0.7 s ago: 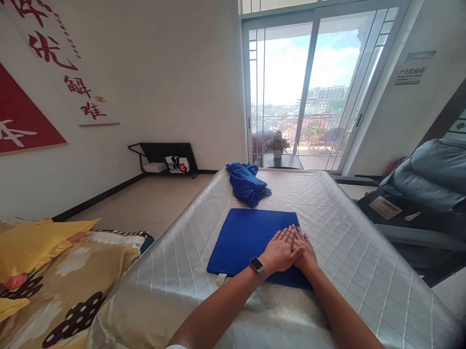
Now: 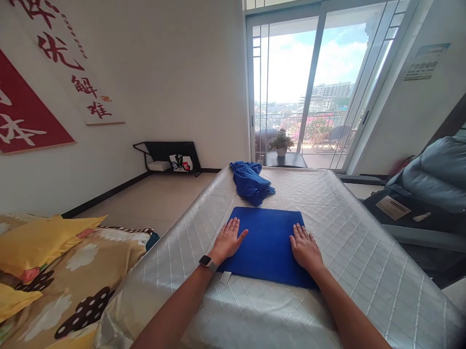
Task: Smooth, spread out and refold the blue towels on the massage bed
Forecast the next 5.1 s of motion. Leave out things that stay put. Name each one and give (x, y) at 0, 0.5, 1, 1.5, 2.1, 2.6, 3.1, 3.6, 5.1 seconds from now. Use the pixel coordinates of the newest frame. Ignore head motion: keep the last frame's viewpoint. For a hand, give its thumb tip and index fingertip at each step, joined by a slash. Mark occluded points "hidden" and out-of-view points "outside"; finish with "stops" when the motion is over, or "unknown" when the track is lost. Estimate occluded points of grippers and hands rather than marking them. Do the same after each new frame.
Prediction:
left hand: (247, 232)/(239, 220) (247, 231)/(239, 220) (247, 232)/(239, 220) (268, 231)/(261, 219) (279, 219)/(273, 211) (247, 215)/(240, 207) (248, 214)/(241, 207) (248, 214)/(241, 207) (245, 231)/(238, 220)

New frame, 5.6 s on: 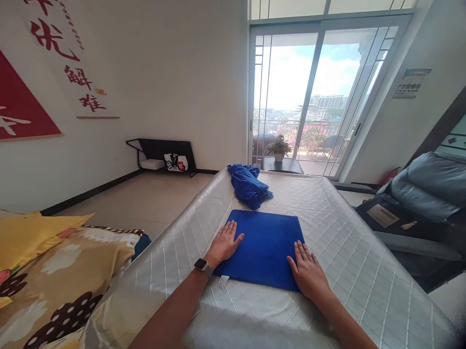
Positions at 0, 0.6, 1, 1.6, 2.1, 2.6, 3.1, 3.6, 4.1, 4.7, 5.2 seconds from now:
left hand: (243, 235)/(237, 224) (297, 273)/(293, 251) (257, 270)/(254, 248) (246, 274)/(242, 249) (268, 275)/(263, 252) (277, 279)/(276, 255) (238, 267)/(231, 245) (238, 267)/(230, 244) (263, 261)/(254, 238) (274, 243)/(266, 228) (248, 236)/(238, 223)

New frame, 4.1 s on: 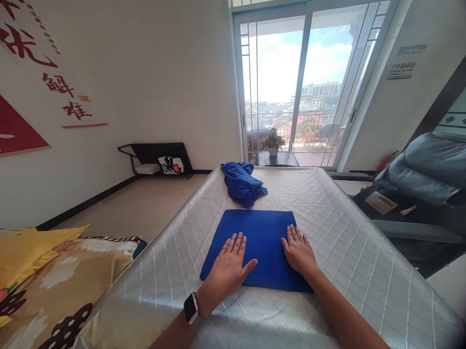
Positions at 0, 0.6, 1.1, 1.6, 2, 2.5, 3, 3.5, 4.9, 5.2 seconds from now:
left hand: (255, 262)/(246, 238) (267, 241)/(260, 226) (241, 236)/(231, 223) (238, 235)/(229, 223) (247, 233)/(240, 220) (282, 222)/(276, 214) (240, 217)/(233, 210) (240, 216)/(233, 210) (240, 231)/(233, 219) (238, 231)/(230, 220)

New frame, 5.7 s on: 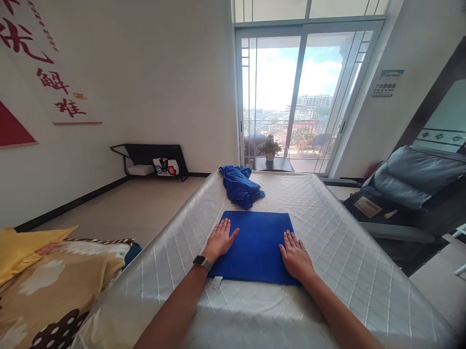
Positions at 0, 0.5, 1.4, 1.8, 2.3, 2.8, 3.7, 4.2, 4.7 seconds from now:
left hand: (237, 231)/(228, 221) (296, 252)/(292, 235) (233, 254)/(226, 238) (292, 276)/(289, 251) (237, 266)/(231, 245) (229, 267)/(219, 246) (281, 243)/(276, 229) (234, 234)/(226, 223) (234, 233)/(225, 223)
right hand: (281, 246)/(284, 233) (285, 251)/(284, 235) (285, 262)/(289, 245) (286, 272)/(288, 254) (284, 270)/(290, 253) (283, 255)/(287, 240) (282, 243)/(286, 231) (282, 242)/(287, 231) (277, 227)/(282, 218)

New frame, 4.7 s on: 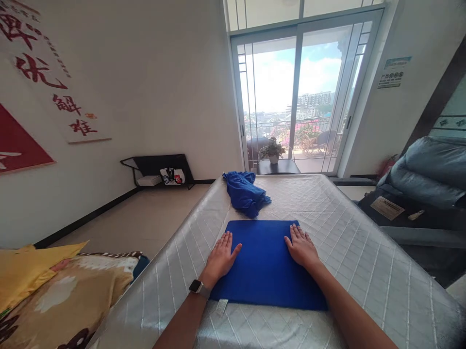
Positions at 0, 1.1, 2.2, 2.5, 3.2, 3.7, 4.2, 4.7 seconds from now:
left hand: (239, 245)/(230, 233) (241, 230)/(231, 223) (269, 238)/(263, 225) (299, 231)/(296, 223) (244, 228)/(237, 220) (245, 228)/(238, 220) (265, 239)/(260, 226) (250, 248)/(244, 235)

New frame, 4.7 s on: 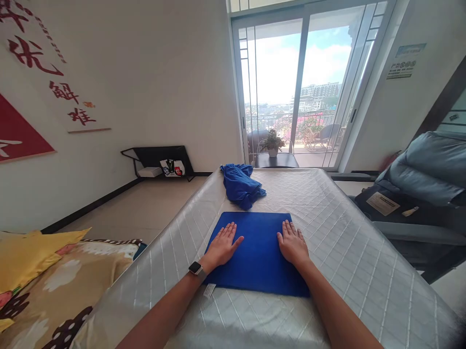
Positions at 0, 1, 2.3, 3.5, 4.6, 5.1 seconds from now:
left hand: (242, 239)/(237, 226) (265, 255)/(262, 236) (221, 264)/(217, 243) (219, 263)/(216, 244) (218, 273)/(226, 257) (215, 266)/(214, 270)
right hand: (279, 234)/(284, 223) (281, 263)/(286, 246) unknown

